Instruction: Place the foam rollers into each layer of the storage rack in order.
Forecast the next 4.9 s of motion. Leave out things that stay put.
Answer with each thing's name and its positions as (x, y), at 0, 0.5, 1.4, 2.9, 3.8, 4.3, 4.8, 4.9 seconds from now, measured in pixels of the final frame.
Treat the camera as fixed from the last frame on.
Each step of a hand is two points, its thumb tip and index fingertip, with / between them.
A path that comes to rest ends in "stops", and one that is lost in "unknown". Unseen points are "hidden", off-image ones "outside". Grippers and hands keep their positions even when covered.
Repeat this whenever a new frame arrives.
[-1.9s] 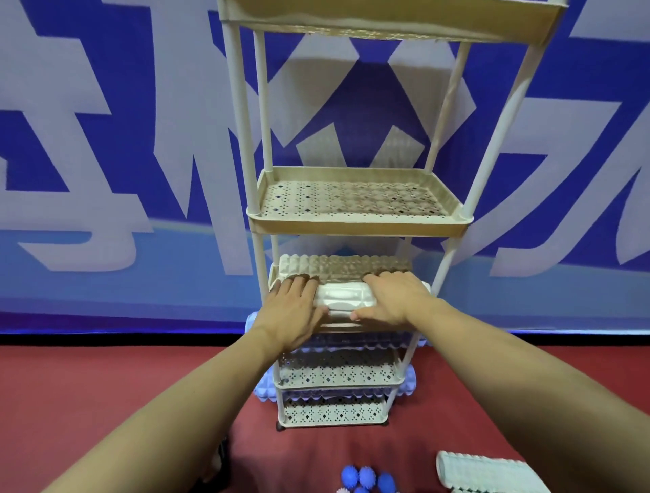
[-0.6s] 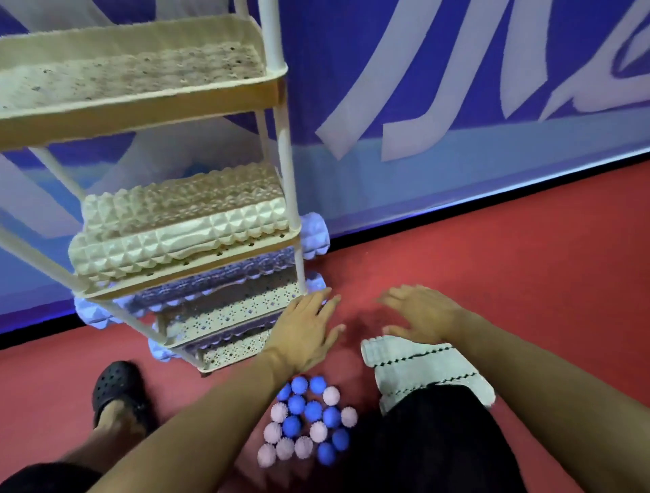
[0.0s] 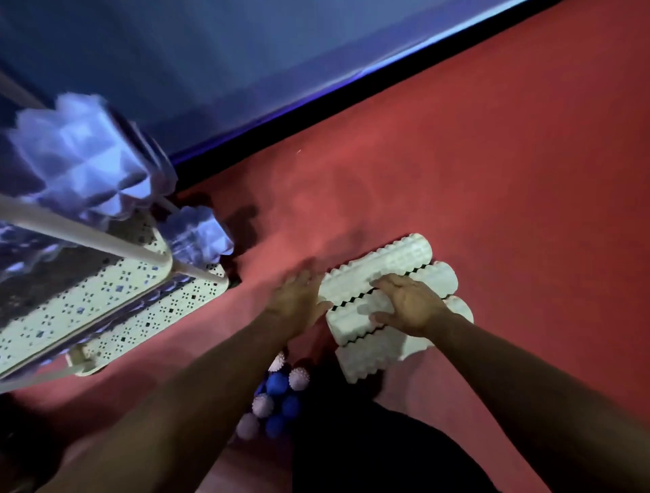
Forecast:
white foam roller: (374, 266) (375, 265) (324, 244) hidden hidden hidden hidden hidden
white foam roller: (392, 301) (393, 302) (446, 298) hidden hidden hidden hidden hidden
left hand: (331, 303)/(322, 270) (352, 297)/(336, 263) (282, 325)/(241, 239) unknown
right hand: (370, 316)/(371, 279) (386, 328)/(372, 287) (408, 358)/(397, 282) unknown

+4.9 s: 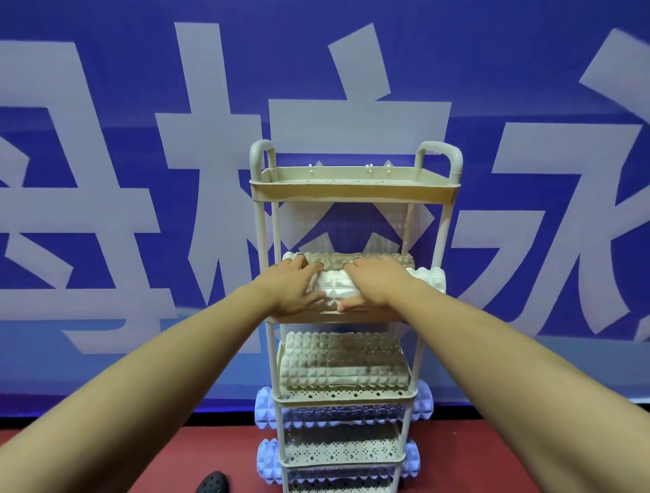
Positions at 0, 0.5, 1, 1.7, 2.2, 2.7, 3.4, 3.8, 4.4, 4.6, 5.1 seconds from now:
white foam roller: (361, 286) (352, 290) stops
white foam roller: outside outside outside outside outside outside (491, 426) (408, 310) (362, 250) (362, 253) (356, 255)
left hand: (325, 290)/(321, 264) (327, 282)/(323, 273) (387, 346)/(386, 327) (488, 492)/(479, 467) outside outside (469, 447)/(455, 391) (374, 339)/(373, 283) (332, 265)/(325, 230) (332, 263)/(333, 222) (331, 261)/(333, 231)
right hand: (337, 305)/(351, 274) (334, 304)/(342, 279) (399, 337)/(395, 318) outside outside outside (468, 452)/(464, 409) (392, 348)/(387, 287) (358, 272)/(368, 232) (355, 270)/(367, 236) (362, 269)/(360, 230)

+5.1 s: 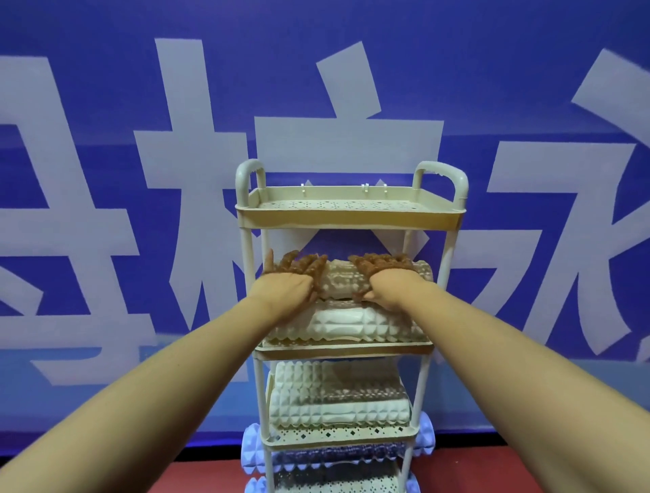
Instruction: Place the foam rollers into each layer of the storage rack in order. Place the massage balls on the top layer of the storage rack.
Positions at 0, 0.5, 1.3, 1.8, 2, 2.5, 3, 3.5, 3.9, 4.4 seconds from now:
pair of blue massage balls: outside outside outside outside outside outside outside (362, 409) (330, 216) (320, 189)
blue and pink massage ball pair: outside outside outside outside outside outside outside (396, 389) (362, 196) (353, 196)
left hand: (321, 287)/(323, 254) (326, 305)/(313, 282) outside outside outside outside outside (372, 426)/(360, 389) (336, 228)/(326, 198) (326, 190)/(315, 185)
right hand: (355, 294)/(351, 253) (354, 298)/(359, 279) outside outside outside outside outside (388, 402)/(393, 366) (356, 208)/(365, 173) (354, 191)/(355, 187)

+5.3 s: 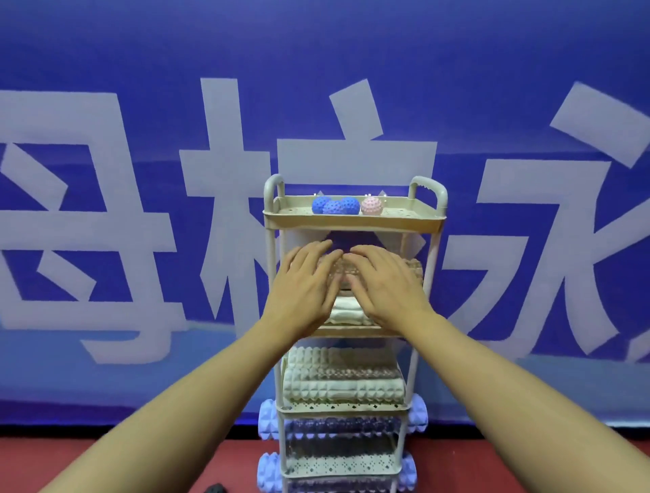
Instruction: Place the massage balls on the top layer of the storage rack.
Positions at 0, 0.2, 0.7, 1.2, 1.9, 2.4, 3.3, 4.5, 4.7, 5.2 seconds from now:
blue and pink massage ball pair: outside outside outside outside outside outside (351, 367) (337, 189) (336, 192) (319, 171)
blue and pink massage ball pair: outside outside outside outside outside outside (388, 371) (371, 209) (370, 210) hidden
left hand: (337, 275)/(337, 251) (333, 364)/(329, 337) outside outside outside outside (357, 378)/(351, 354) (343, 194)/(341, 184) (341, 195)/(339, 186) (327, 170)/(315, 160)
right hand: (352, 276)/(349, 257) (352, 362)/(351, 334) outside outside outside outside (379, 372)/(389, 354) (369, 202)/(374, 201) (369, 203)/(373, 203) (358, 190)/(364, 189)

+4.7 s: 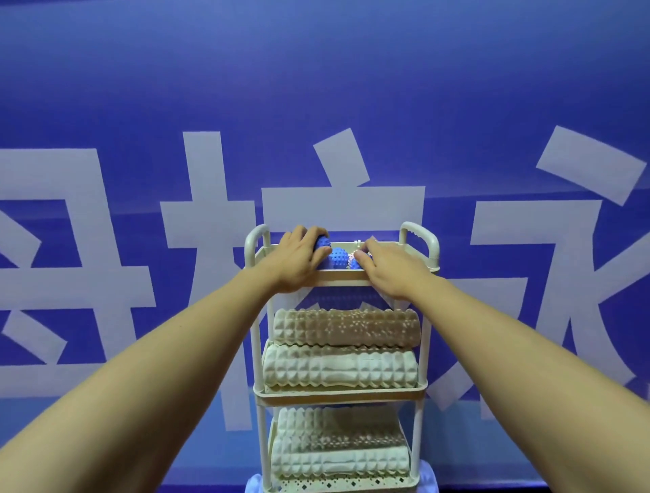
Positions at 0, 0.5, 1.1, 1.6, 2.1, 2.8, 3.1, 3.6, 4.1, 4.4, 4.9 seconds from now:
blue and pink massage ball pair: (322, 243) (304, 220) (297, 243) (287, 270) stops
blue and pink massage ball pair: (359, 261) hidden hidden (376, 267) stops
blue and pink massage ball pair: outside outside outside outside outside outside outside outside outside outside (335, 372)
blue and pink massage ball pair: outside outside outside outside outside outside outside outside outside outside (383, 365)
left hand: (327, 248)/(325, 236) (312, 220)/(300, 209) (311, 230)/(302, 226) (320, 377)/(315, 345) outside outside outside outside outside outside (345, 374)/(334, 359)
right hand: (358, 254)/(362, 253) (345, 241)/(351, 238) (338, 249)/(341, 249) (350, 388)/(351, 352) outside outside outside outside outside outside (373, 367)/(385, 336)

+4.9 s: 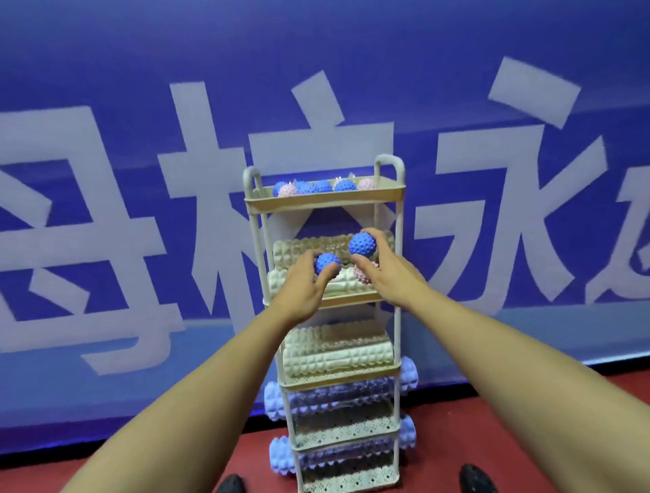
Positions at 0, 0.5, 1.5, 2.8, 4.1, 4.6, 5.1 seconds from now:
blue and pink massage ball pair: (327, 264) (318, 152) (310, 167) (280, 187) hidden hidden hidden
blue and pink massage ball pair: (363, 253) (356, 144) (336, 157) (323, 184) hidden hidden hidden
left hand: (335, 263)/(326, 259) (327, 151)/(317, 148) (316, 168)/(308, 164) (286, 185)/(284, 177) outside outside outside
right hand: (355, 255)/(363, 234) (349, 151)/(357, 129) (328, 162)/(336, 150) (318, 186)/(319, 173) outside outside outside

